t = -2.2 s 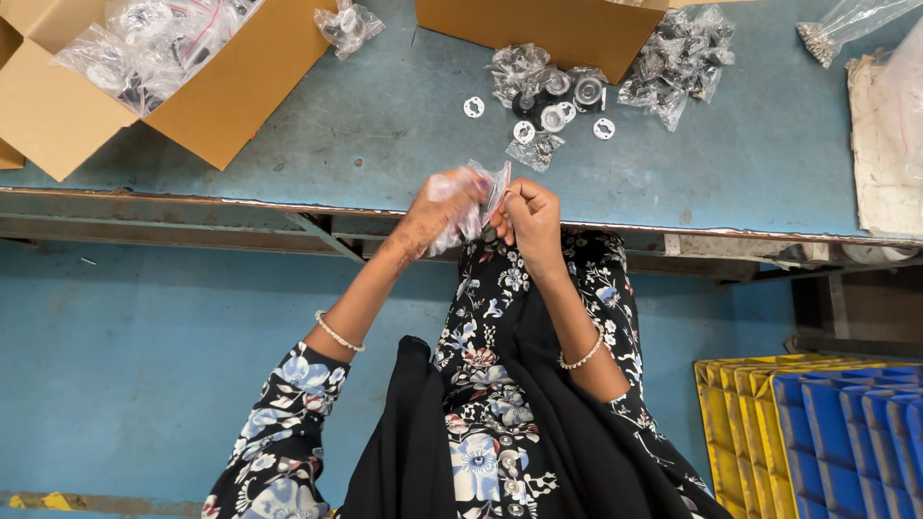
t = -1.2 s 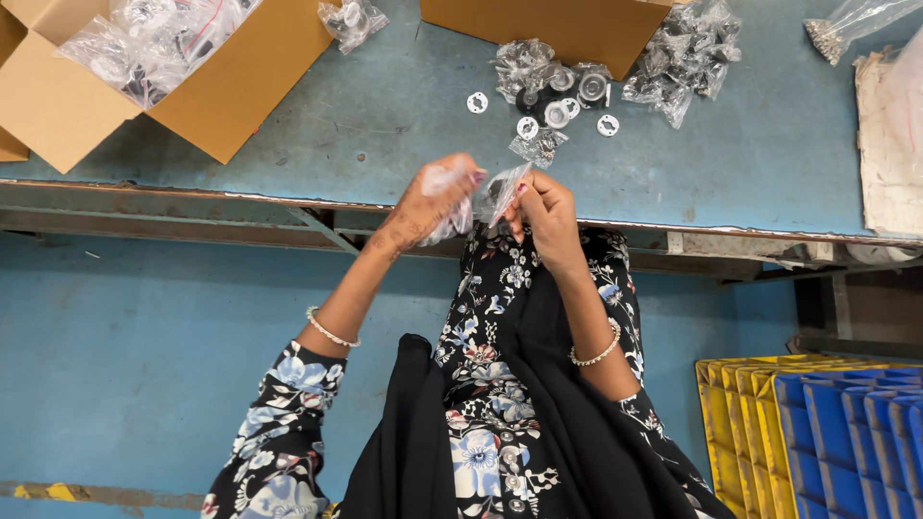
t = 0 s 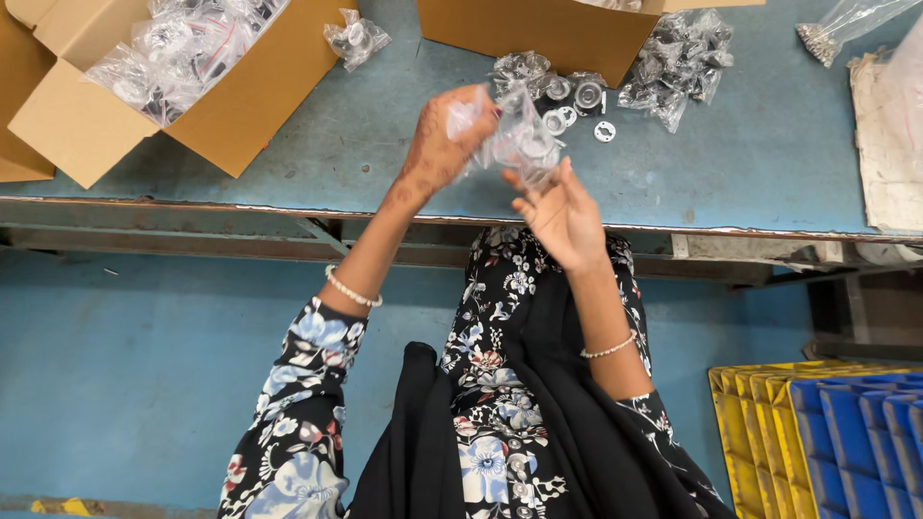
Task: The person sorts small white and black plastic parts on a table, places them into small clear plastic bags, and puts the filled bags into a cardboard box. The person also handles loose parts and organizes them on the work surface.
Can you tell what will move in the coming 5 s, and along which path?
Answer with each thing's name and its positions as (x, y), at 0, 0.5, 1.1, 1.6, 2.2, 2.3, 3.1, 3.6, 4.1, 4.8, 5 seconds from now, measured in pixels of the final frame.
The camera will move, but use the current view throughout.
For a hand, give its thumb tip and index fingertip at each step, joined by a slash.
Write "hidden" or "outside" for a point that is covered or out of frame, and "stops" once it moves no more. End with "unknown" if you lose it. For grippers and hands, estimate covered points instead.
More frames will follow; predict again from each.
bunch of empty clear plastic bags: (464, 127) (468, 80) (465, 97) (471, 100) (470, 99) (468, 97) (448, 141) (435, 167) (462, 133) (466, 161) (484, 168)
small clear zip bag: (524, 141) (557, 38) (550, 20) (575, 11) (580, 18) (545, 28) hidden hidden hidden hidden hidden
small clear zip bag: (355, 40) (355, 40) (355, 40) (355, 40) (355, 40) (355, 40) (366, 22) (461, 132) (474, 152) (510, 164) (510, 162)
left hand: (494, 117)/(491, 117) (486, 64)/(485, 58) (481, 80)/(475, 77) (488, 77)/(481, 81) (490, 76)/(478, 71) (499, 83)/(477, 57) (358, 19)/(360, 19) (469, 148)/(464, 145) (484, 125)/(481, 117) (501, 162)/(493, 154) (515, 169)/(514, 159)
right hand: (569, 160)/(548, 170) (598, 15)/(595, 15) outside outside outside (581, 24)/(571, 24) (510, 138)/(503, 133) (509, 147)/(501, 148) (523, 123)/(518, 116) (531, 142)/(537, 144) (527, 155)/(521, 165)

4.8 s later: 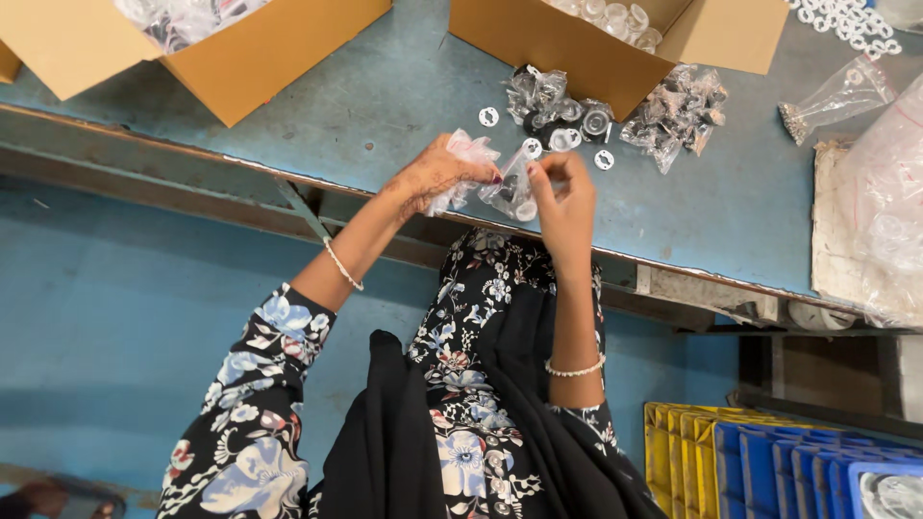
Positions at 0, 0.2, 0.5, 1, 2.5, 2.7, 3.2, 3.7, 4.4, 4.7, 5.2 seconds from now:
bunch of empty clear plastic bags: (461, 167) (478, 178) (480, 179) (481, 187) (457, 89) (458, 87) (458, 83) (460, 80) (444, 80) (428, 80) (540, 152)
small clear zip bag: (513, 185) (512, 183) (518, 191) (512, 198) (507, 65) (507, 53) (500, 47) (519, 32) (580, 48) (612, 98) (597, 148)
white slotted plastic disc: (532, 147) hidden hidden hidden (517, 70) (508, 63) hidden hidden (469, 89) stops
left hand: (496, 176)/(489, 166) (508, 186)/(508, 176) (510, 182)/(515, 178) (510, 184)/(514, 190) (470, 84)/(469, 67) (473, 83)/(470, 65) (473, 81)/(470, 67) (474, 80)/(471, 70) (458, 72)/(459, 59) (441, 58)/(445, 50) (502, 95)/(561, 132)
right hand: (531, 164)/(536, 167) (524, 175)/(516, 184) (535, 177)/(526, 186) (536, 181)/(527, 192) (537, 52)/(535, 52) (531, 38)/(534, 33) (523, 45)/(529, 42) (538, 20)/(548, 18) (624, 66)/(620, 72) (642, 129)/(641, 132) (533, 192)/(549, 182)

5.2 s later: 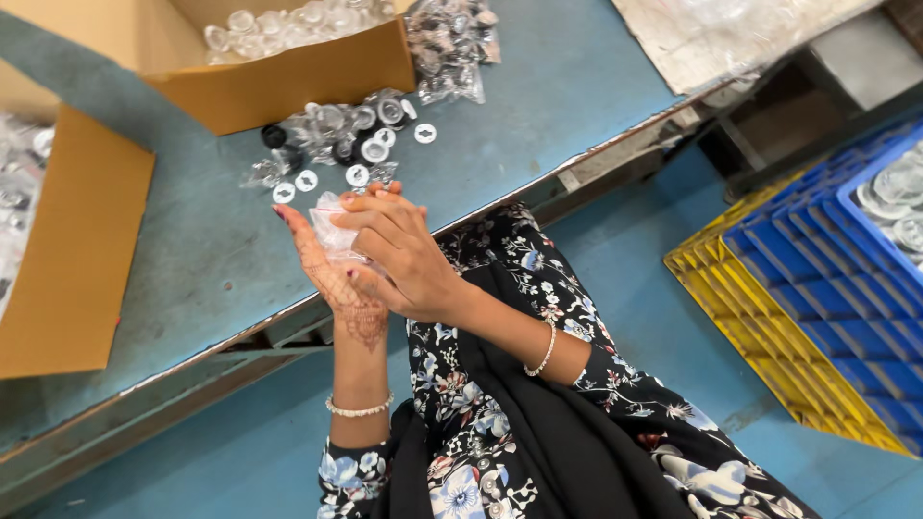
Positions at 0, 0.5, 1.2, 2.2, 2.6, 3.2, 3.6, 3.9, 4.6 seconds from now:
bunch of empty clear plastic bags: (337, 231) (531, 218) (810, 258) (727, 28) (735, 18) (752, 29) hidden hidden hidden
large clear bag of zip bags: (721, 20) (721, 20) (721, 20) outside outside outside outside outside outside
left hand: (274, 211)/(346, 196) (485, 184)/(549, 172) (798, 45)/outside outside (749, 18)/outside (756, 55)/outside (785, 45)/outside (817, 66)/outside (334, 267)/(313, 261)
right hand: (352, 272)/(358, 252) (512, 222)/(521, 192) (847, 211)/(822, 239) (724, 18)/(732, 3) outside outside (820, 54)/(820, 39) outside outside

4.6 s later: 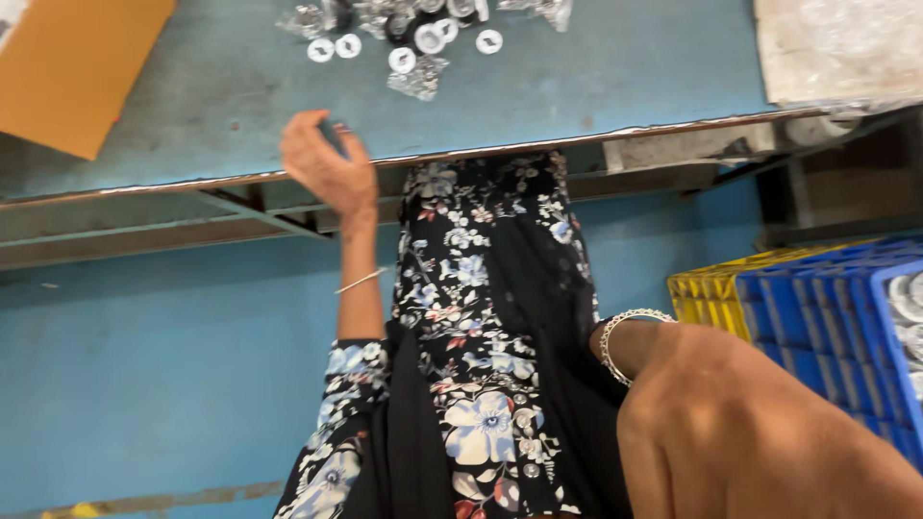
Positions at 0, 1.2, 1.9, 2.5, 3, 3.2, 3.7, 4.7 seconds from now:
small packet of screws: (303, 22) (300, 36) (276, 41) (279, 45) stops
bunch of small screw packets: hidden (348, 4) outside outside outside (361, 24) outside outside
left hand: (336, 127)/(318, 110) (300, 37)/(284, 29) (246, 20)/(242, 31) (259, 22)/(250, 19) (262, 22)/(255, 21) stops
right hand: outside/(797, 505) outside (326, 5)/outside outside outside (359, 42)/(361, 12) outside outside

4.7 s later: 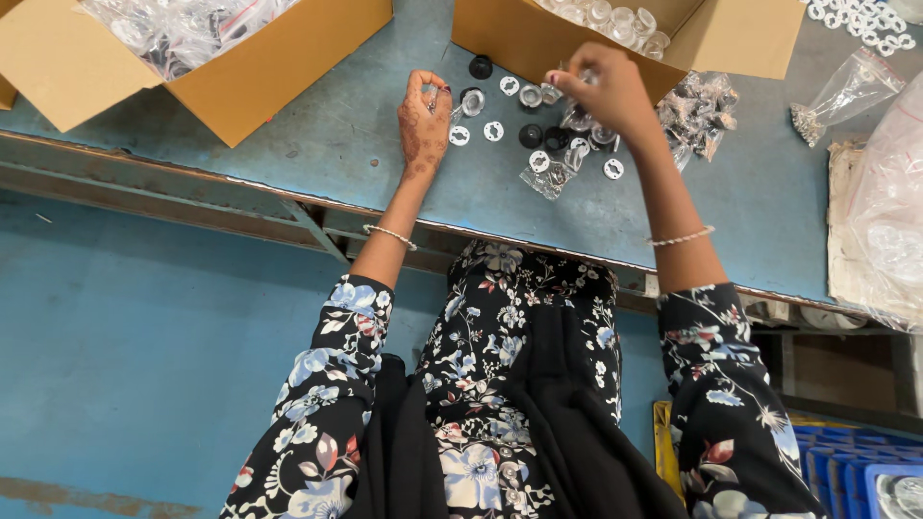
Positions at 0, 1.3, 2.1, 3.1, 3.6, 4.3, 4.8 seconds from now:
small packet of screws: (440, 107) (441, 107) (440, 104) (803, 167) hidden hidden hidden
bunch of small screw packets: (583, 98) (600, 113) (627, 110) (826, 175) (797, 154) (770, 161) (770, 161)
clear round plastic cap: hidden hidden hidden (638, 164) (638, 164) (625, 157) (652, 138)
left hand: (445, 88)/(439, 85) (446, 92)/(441, 89) (444, 92)/(439, 88) (819, 159)/(798, 135) (789, 135)/(777, 106) (466, 137)/(450, 109) (540, 161)/(535, 135)
right hand: (553, 78)/(575, 84) (596, 126)/(600, 101) (618, 116)/(626, 98) (833, 163)/(818, 162) (861, 163)/(840, 137) (612, 170)/(632, 136) (642, 143)/(658, 124)

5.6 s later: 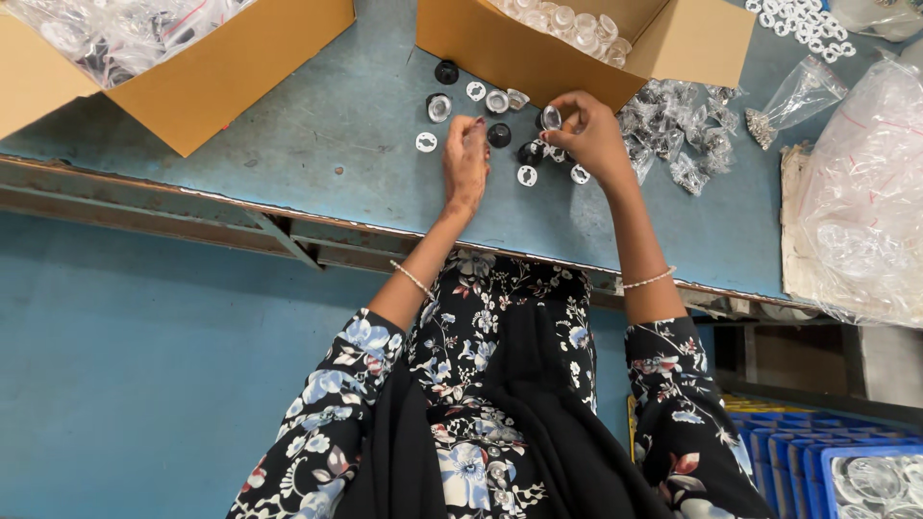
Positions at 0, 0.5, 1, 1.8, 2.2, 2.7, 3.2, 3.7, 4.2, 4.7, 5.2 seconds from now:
clear round plastic cap: (568, 127) (579, 112) (571, 122) (560, 137) (533, 118) (540, 115) (541, 118) (545, 130) (555, 125) (445, 100) (462, 99)
clear round plastic cap: hidden hidden hidden hidden hidden hidden hidden (464, 126) (445, 79) hidden hidden
clear round plastic cap: (551, 118) (579, 99) hidden hidden hidden hidden hidden hidden hidden hidden hidden
clear round plastic cap: (496, 101) (495, 97) (493, 93) hidden hidden hidden hidden hidden (459, 59) hidden hidden
clear round plastic cap: (516, 98) (516, 98) (513, 95) (552, 119) hidden hidden hidden hidden hidden hidden hidden
left hand: (485, 118)/(487, 126) (537, 124)/(514, 100) (503, 104)/(488, 85) (500, 107)/(497, 85) (520, 109)/(509, 108) (517, 96)/(503, 105) (515, 94)/(508, 103) (513, 103)/(504, 119) (445, 42)/(465, 56) (419, 85)/(415, 95) (423, 87)/(417, 96)
right hand: (543, 139)/(553, 110) (587, 104)/(578, 92) (512, 106)/(521, 95) (556, 100)/(554, 107) (513, 129)/(528, 88) (519, 118)/(531, 93) (516, 124)/(529, 99) (519, 142)/(529, 105) (533, 133)/(550, 103) (423, 115)/(448, 92) (438, 111)/(451, 88)

